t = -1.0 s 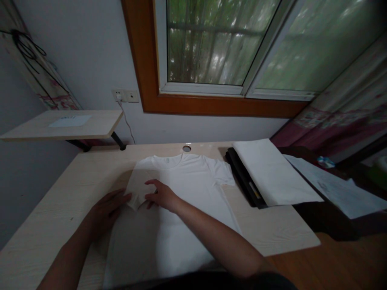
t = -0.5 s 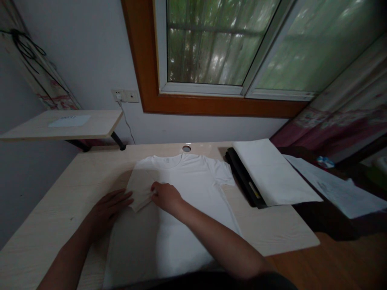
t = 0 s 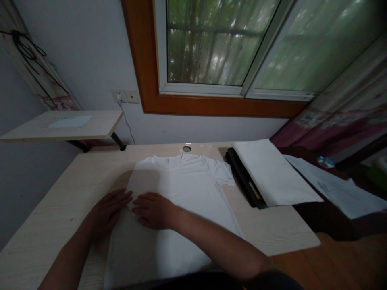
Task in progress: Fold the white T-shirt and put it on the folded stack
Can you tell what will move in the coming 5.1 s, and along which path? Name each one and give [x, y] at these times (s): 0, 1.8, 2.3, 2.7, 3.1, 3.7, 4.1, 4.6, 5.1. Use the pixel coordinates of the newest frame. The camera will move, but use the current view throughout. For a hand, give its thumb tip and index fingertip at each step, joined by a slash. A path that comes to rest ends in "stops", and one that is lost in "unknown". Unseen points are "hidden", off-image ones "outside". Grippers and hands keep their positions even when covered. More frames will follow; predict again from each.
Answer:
white T-shirt: [169, 230] [169, 232] [169, 232] [167, 218] [166, 216] [167, 216] [165, 219] [162, 219] [162, 217]
left hand: [119, 209]/[132, 198] [136, 161]/[138, 161] [152, 173]/[154, 165] [148, 174]/[149, 164] [144, 171]/[145, 162] [157, 179]/[157, 169] [152, 190]/[154, 178] [170, 176]/[172, 166] [171, 174]/[173, 163]
right hand: [137, 219]/[134, 211] [152, 217]/[144, 208] [151, 216]/[146, 210] [175, 183]/[172, 174] [191, 178]/[190, 168] [191, 180]/[191, 170] [189, 188]/[189, 176] [178, 177]/[178, 166] [202, 165]/[199, 158]

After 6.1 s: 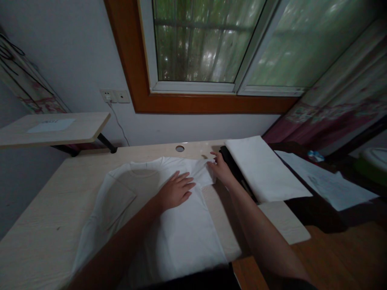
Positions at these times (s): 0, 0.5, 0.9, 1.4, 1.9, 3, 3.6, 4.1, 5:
left hand: [189, 193]/[196, 186] [175, 168]/[177, 164] [173, 179]/[172, 164] [166, 178]/[173, 169] [166, 177]/[173, 172] [169, 180]/[177, 175] [185, 175]/[189, 165] [184, 172]/[187, 160] [184, 171]/[186, 160]
right hand: [210, 162]/[211, 154] [187, 180]/[182, 169] [198, 190]/[196, 177] [199, 190]/[195, 185] [189, 195]/[186, 191] [194, 194]/[192, 194] [193, 196]/[191, 195] [193, 199]/[188, 194] [192, 207]/[183, 204]

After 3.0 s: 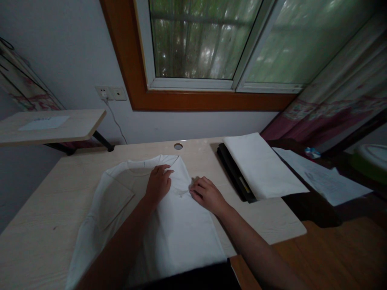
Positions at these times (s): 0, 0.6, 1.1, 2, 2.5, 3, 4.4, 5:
left hand: [167, 178]/[175, 172] [183, 173]/[187, 163] [182, 169]/[185, 158] [182, 169]/[184, 158] [182, 169]/[184, 158] [182, 169]/[184, 158] [182, 169]/[185, 158] [171, 168]/[175, 162]
right hand: [192, 192]/[190, 191] [192, 194]/[190, 193] [191, 196]/[186, 192] [190, 204]/[181, 202] [190, 204]/[183, 202] [192, 193]/[190, 196] [191, 191]/[194, 193] [196, 187]/[193, 189]

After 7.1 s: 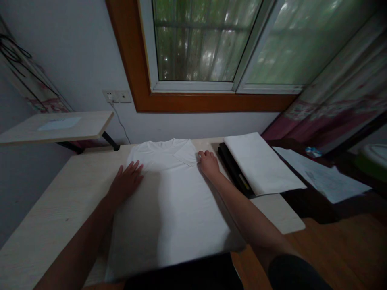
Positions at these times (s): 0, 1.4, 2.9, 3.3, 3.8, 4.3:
left hand: [141, 177]/[143, 167] [156, 170]/[157, 160] [144, 190]/[145, 177] [144, 180]/[144, 169] [157, 173]/[158, 165] [153, 183]/[151, 172]
right hand: [203, 159]/[200, 155] [181, 163]/[181, 155] [200, 176]/[199, 166] [197, 169]/[196, 161] [180, 168]/[181, 159] [190, 174]/[191, 165]

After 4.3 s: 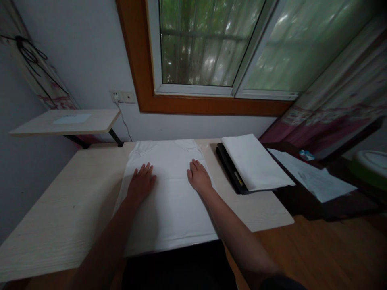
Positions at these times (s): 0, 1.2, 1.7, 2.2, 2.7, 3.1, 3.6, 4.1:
left hand: [154, 177]/[153, 167] [140, 183]/[140, 173] [140, 184]/[140, 174] [138, 189]/[139, 177] [139, 189]/[139, 178] [157, 172]/[156, 164] [155, 176]/[153, 167] [155, 186]/[153, 176]
right hand: [189, 171]/[190, 163] [198, 173]/[198, 165] [198, 174]/[198, 166] [199, 183]/[200, 171] [199, 182]/[200, 171] [183, 168]/[186, 159] [183, 172]/[186, 163] [185, 182]/[188, 171]

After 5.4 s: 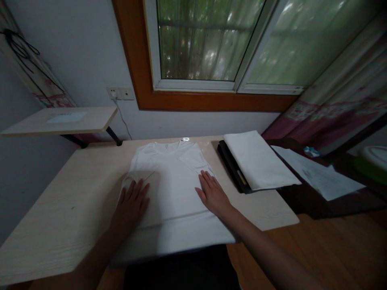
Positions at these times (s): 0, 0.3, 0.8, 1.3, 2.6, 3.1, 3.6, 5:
white T-shirt: [171, 197] [171, 197] [171, 197] [172, 196] [170, 196] [156, 198] [150, 203] [146, 205]
left hand: [146, 200]/[149, 186] [143, 197]/[145, 184] [146, 186]/[147, 175] [163, 169]/[166, 167] [181, 146]/[180, 146] [155, 138]/[151, 139] [141, 151]/[140, 150] [138, 148]/[138, 146]
right hand: [198, 189]/[199, 176] [201, 186]/[201, 173] [206, 164]/[208, 163] [200, 166]/[201, 165] [190, 172]/[190, 171] [154, 169]/[155, 167] [139, 178]/[139, 176] [129, 183]/[125, 177]

